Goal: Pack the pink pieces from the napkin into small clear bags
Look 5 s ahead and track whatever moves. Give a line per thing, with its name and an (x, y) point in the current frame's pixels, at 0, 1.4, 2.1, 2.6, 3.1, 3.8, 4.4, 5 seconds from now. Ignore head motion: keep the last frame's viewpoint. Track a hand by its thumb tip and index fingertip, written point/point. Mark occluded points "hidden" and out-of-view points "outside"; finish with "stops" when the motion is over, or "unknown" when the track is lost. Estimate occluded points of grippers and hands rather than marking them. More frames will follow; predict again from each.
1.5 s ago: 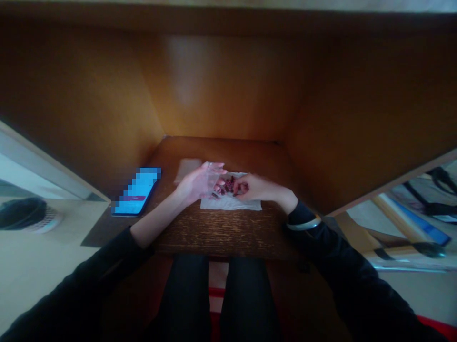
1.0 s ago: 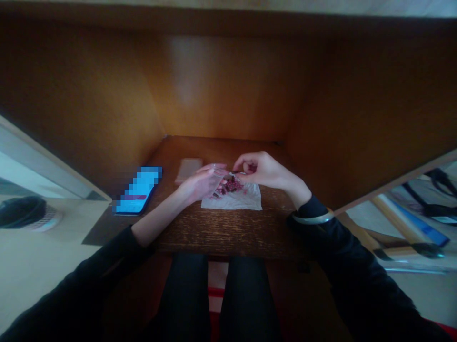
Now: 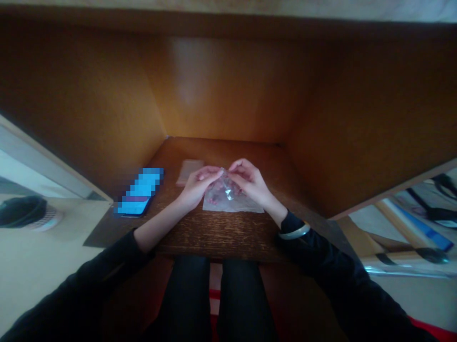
small clear zip bag: (224, 188) (222, 188) (221, 186) (218, 184) (218, 186) (295, 202) (282, 190) (279, 187)
left hand: (221, 171)/(220, 171) (225, 177)/(225, 184) (225, 176)/(221, 187) (224, 173)/(222, 183) (224, 171)/(222, 180) (272, 180)/(276, 179) (240, 170)/(244, 166) (192, 185)/(200, 170)
right hand: (227, 174)/(232, 171) (225, 176)/(226, 178) (224, 178)/(226, 178) (226, 174)/(227, 178) (229, 169)/(227, 172) (287, 177)/(279, 172) (273, 181)/(272, 172) (256, 173)/(251, 174)

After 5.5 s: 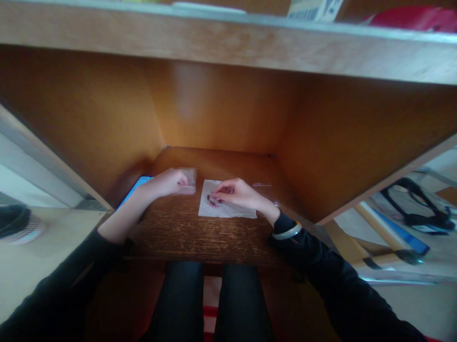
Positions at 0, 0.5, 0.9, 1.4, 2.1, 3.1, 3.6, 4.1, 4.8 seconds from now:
small clear zip bag: (186, 180) (183, 185) (195, 172) (218, 187) (224, 192) (225, 183) (226, 183) (230, 184) (216, 180)
left hand: (189, 188)/(181, 194) (184, 198)/(180, 196) (206, 165)/(201, 172) (232, 176)/(225, 185) (234, 186)/(226, 193) (225, 175)/(220, 183) (226, 183)/(224, 188) (232, 193)/(235, 165) (228, 170)/(226, 167)
right hand: (216, 196)/(214, 196) (218, 193)/(215, 194) (224, 179)/(222, 188) (223, 182)/(218, 189) (225, 184)/(228, 193) (230, 177)/(233, 184) (228, 184)/(221, 184) (234, 187)/(226, 177) (247, 183)/(245, 183)

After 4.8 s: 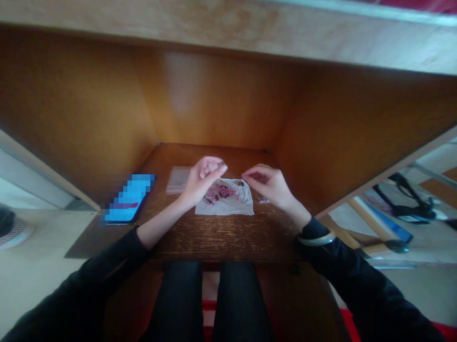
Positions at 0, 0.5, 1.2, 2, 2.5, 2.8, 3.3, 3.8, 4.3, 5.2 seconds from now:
small clear zip bag: (212, 178) (215, 189) (214, 195) (215, 189) (214, 190) (208, 183) (209, 182) (213, 190) (212, 188) (208, 194)
left hand: (225, 167)/(222, 164) (222, 181)/(228, 176) (227, 189)/(233, 188) (223, 188)/(227, 176) (220, 185)/(225, 174) (215, 179)/(218, 166) (215, 184)/(218, 166) (221, 189)/(227, 179) (214, 180)/(222, 174) (219, 189)/(224, 185)
right hand: (244, 180)/(241, 180) (236, 199)/(233, 200) (233, 179)/(228, 178) (238, 185)/(238, 187) (233, 163)/(231, 171) (218, 202)/(216, 200) (217, 198)/(214, 199) (231, 171)/(227, 172) (234, 195)/(234, 194) (224, 176)/(223, 178)

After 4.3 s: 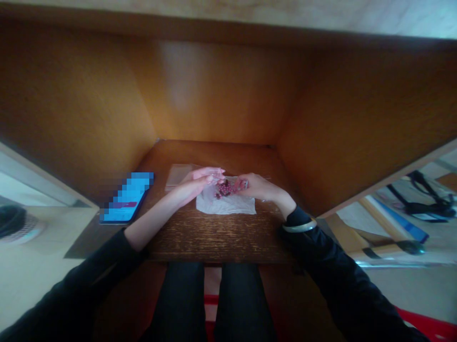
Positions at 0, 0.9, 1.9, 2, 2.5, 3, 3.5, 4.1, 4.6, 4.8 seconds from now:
small clear zip bag: (211, 187) (207, 193) (174, 170) (165, 166) (164, 171) (188, 189) (198, 192) stops
small pink piece: hidden (219, 176) (179, 197) (179, 197) (179, 196) (210, 166) (212, 170) hidden hidden hidden
left hand: (213, 179)/(221, 172) (218, 188)/(224, 184) (171, 152)/(184, 154) (159, 140)/(175, 147) (158, 148)/(174, 152) (197, 186)/(204, 173) (210, 193)/(213, 180) stops
right hand: (235, 193)/(235, 193) (223, 175)/(222, 176) (214, 180)/(212, 182) (202, 191)/(201, 192) (184, 195)/(181, 198) (213, 165)/(211, 166) (219, 171)/(217, 172) (245, 182)/(242, 183) (226, 174)/(222, 175) (208, 185)/(204, 184)

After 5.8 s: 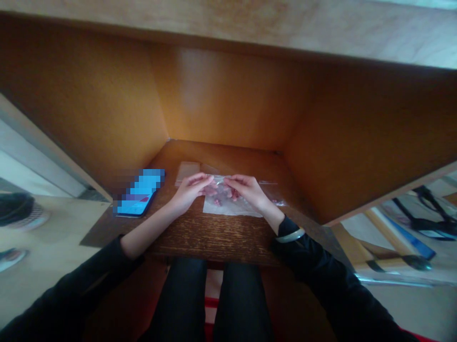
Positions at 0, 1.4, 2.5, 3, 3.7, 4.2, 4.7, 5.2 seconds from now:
small clear zip bag: (218, 192) (223, 194) (281, 195) (275, 195) stops
small clear zip bag: hidden hidden hidden hidden (189, 171) (201, 172) (217, 194) (232, 190)
left hand: (215, 178)/(214, 182) (220, 186)/(220, 189) (263, 189)/(265, 191) unknown
right hand: (224, 180)/(225, 184) (220, 186)/(222, 193) (275, 183)/(271, 176) (262, 180)/(259, 173) (218, 191)/(215, 192) (217, 187)/(217, 176) (215, 189)/(213, 192) (226, 187)/(227, 194)

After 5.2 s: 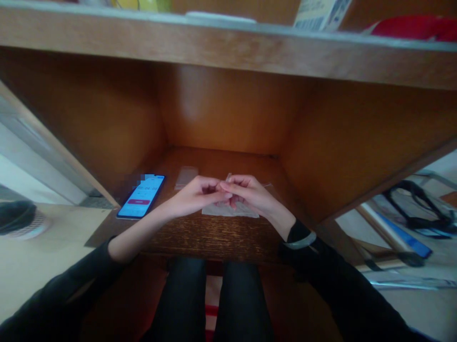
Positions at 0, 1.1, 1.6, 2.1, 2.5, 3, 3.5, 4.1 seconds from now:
small clear zip bag: (227, 190) (227, 190) (224, 198) (215, 191) stops
left hand: (230, 196)/(231, 202) (221, 188)/(215, 201) (232, 205)/(227, 189) (226, 198)/(220, 180) (216, 199)/(212, 181) stops
right hand: (222, 187)/(223, 194) (229, 189)/(235, 190) (226, 198)/(223, 194) (227, 182)/(218, 181) (227, 183)/(223, 183) (224, 186)/(221, 187) (223, 185)/(220, 186) (218, 176)/(216, 173)

